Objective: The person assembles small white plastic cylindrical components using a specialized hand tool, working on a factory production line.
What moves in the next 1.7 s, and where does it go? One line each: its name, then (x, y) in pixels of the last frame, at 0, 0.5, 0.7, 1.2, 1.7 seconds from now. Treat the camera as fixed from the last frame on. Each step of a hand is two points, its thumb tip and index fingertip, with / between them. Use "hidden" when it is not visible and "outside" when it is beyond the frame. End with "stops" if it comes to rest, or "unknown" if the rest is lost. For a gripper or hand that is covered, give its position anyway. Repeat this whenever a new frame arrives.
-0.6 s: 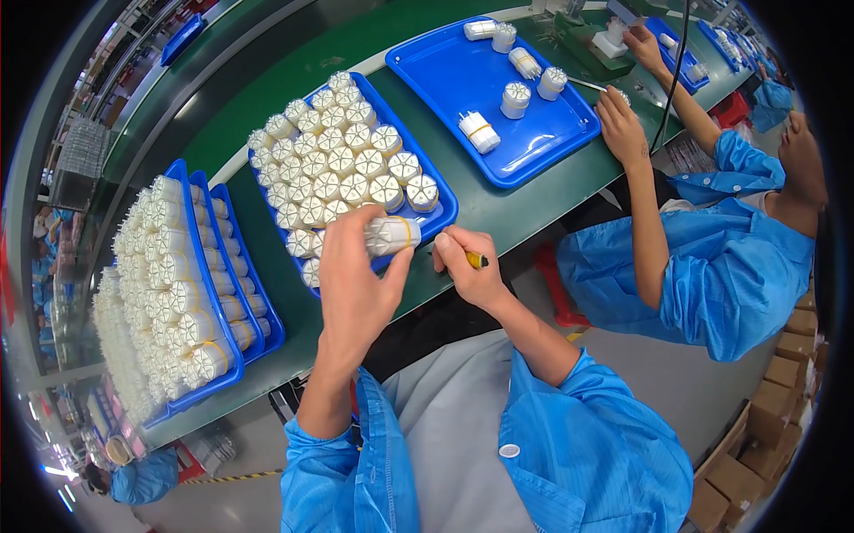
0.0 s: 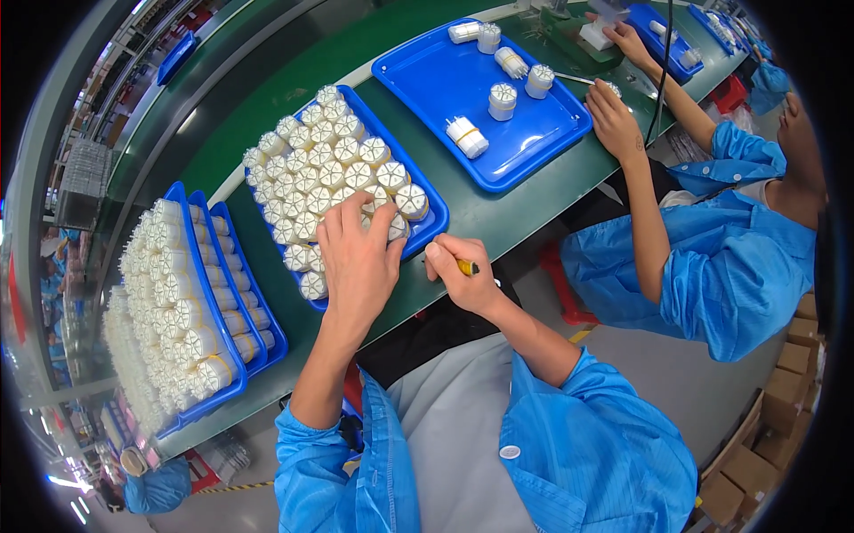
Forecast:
white plastic cylindrical component: (467, 137) (467, 137) (470, 143) (466, 119) (415, 212)
left hand: (398, 243)/(394, 205) (459, 145)/(485, 115) (457, 151)/(480, 133) (468, 135)/(470, 103) (431, 240)/(406, 186)

